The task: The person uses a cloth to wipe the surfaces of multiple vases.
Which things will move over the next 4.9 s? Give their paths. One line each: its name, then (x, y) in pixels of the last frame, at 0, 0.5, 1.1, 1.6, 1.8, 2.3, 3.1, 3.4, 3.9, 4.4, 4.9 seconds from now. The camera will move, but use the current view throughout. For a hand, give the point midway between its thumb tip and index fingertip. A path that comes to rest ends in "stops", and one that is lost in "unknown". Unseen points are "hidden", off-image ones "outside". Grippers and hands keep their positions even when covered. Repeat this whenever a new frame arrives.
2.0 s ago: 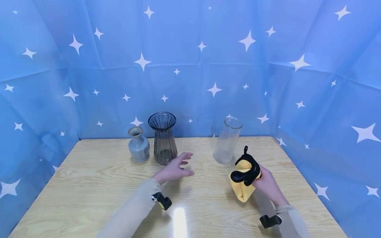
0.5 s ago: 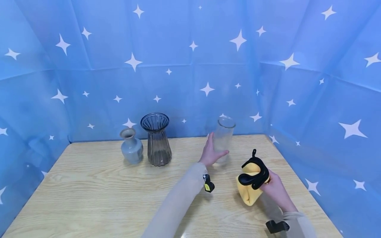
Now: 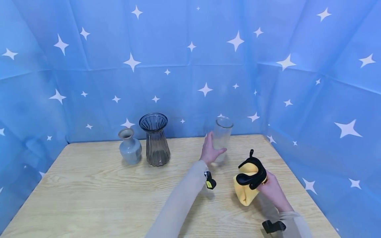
clear ribbed glass vase: (221, 140) (218, 141) (201, 148) (191, 158) (187, 162) (179, 167) (176, 169) stops
yellow cloth with black trim: (249, 181) (248, 181) (244, 184) (241, 183) (239, 182) (226, 182) (194, 184) (188, 188) (189, 180) (193, 159) (195, 170)
left hand: (224, 139) (220, 141) (206, 148) (197, 158) (193, 162) (185, 167) (181, 172) (180, 171) (179, 170) (179, 169) (180, 173)
right hand: (257, 178) (255, 178) (251, 179) (248, 179) (245, 178) (232, 178) (197, 179) (189, 183) (192, 175) (198, 158) (200, 172)

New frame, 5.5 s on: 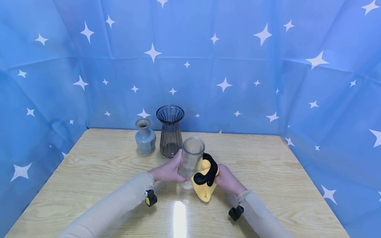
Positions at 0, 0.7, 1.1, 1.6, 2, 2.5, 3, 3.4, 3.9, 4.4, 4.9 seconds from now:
yellow cloth with black trim: (205, 177) (210, 159) (214, 155) (210, 171) (209, 179) (207, 174) (211, 154) (210, 160) (208, 173) (207, 174) (209, 157)
left hand: (193, 164) (191, 162) (193, 162) (194, 164) (192, 159) (196, 158) (196, 157) stops
right hand: (214, 178) (217, 160) (218, 156) (216, 173) (214, 178) (214, 171) (214, 154) (213, 161) (214, 175) (213, 173) (216, 154)

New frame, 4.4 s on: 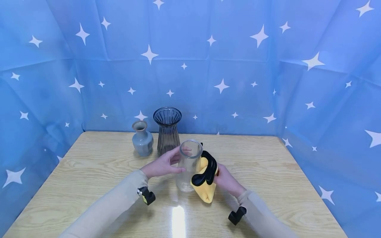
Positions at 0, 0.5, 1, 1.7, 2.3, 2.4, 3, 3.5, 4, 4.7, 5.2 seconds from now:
yellow cloth with black trim: (205, 177) (207, 159) (209, 157) (206, 178) (205, 176) (205, 173) (207, 157) (207, 166) (206, 175) (205, 162) (202, 163)
left hand: (193, 158) (193, 157) (193, 153) (196, 156) (195, 158) (195, 158) (195, 157) (195, 157) (195, 157) (196, 154) (196, 151)
right hand: (211, 175) (214, 155) (214, 158) (210, 173) (208, 170) (209, 167) (213, 154) (211, 165) (209, 175) (213, 154) (210, 160)

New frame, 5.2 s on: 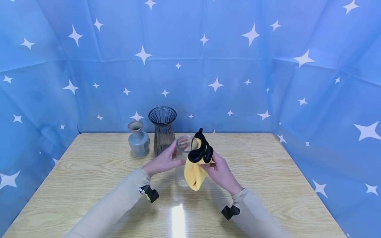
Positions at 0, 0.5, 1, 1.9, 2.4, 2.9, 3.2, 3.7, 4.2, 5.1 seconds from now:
yellow cloth with black trim: (198, 161) (195, 173) (196, 168) (197, 162) (195, 172) (194, 172) (196, 161) (199, 150) (197, 170) (197, 165)
right hand: (205, 157) (199, 168) (203, 161) (204, 156) (202, 166) (202, 165) (204, 155) (207, 145) (203, 163) (203, 157)

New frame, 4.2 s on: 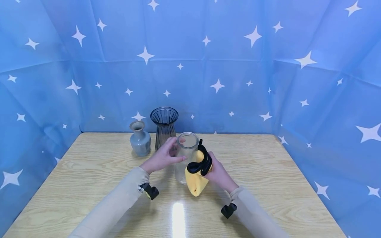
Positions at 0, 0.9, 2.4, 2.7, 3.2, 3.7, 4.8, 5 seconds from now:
yellow cloth with black trim: (198, 170) (198, 165) (196, 171) (196, 171) (199, 160) (201, 149) (198, 173) (199, 168)
right hand: (204, 164) (204, 157) (203, 166) (203, 167) (205, 154) (208, 145) (204, 168) (205, 163)

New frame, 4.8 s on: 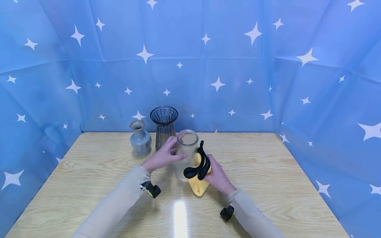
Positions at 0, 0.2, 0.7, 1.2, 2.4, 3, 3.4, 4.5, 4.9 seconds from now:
yellow cloth with black trim: (199, 172) (199, 168) (200, 150) (200, 152) (198, 172) (201, 149) (201, 155) (199, 168) (199, 161)
right hand: (204, 167) (205, 163) (208, 145) (207, 149) (204, 169) (208, 144) (207, 150) (205, 163) (206, 155)

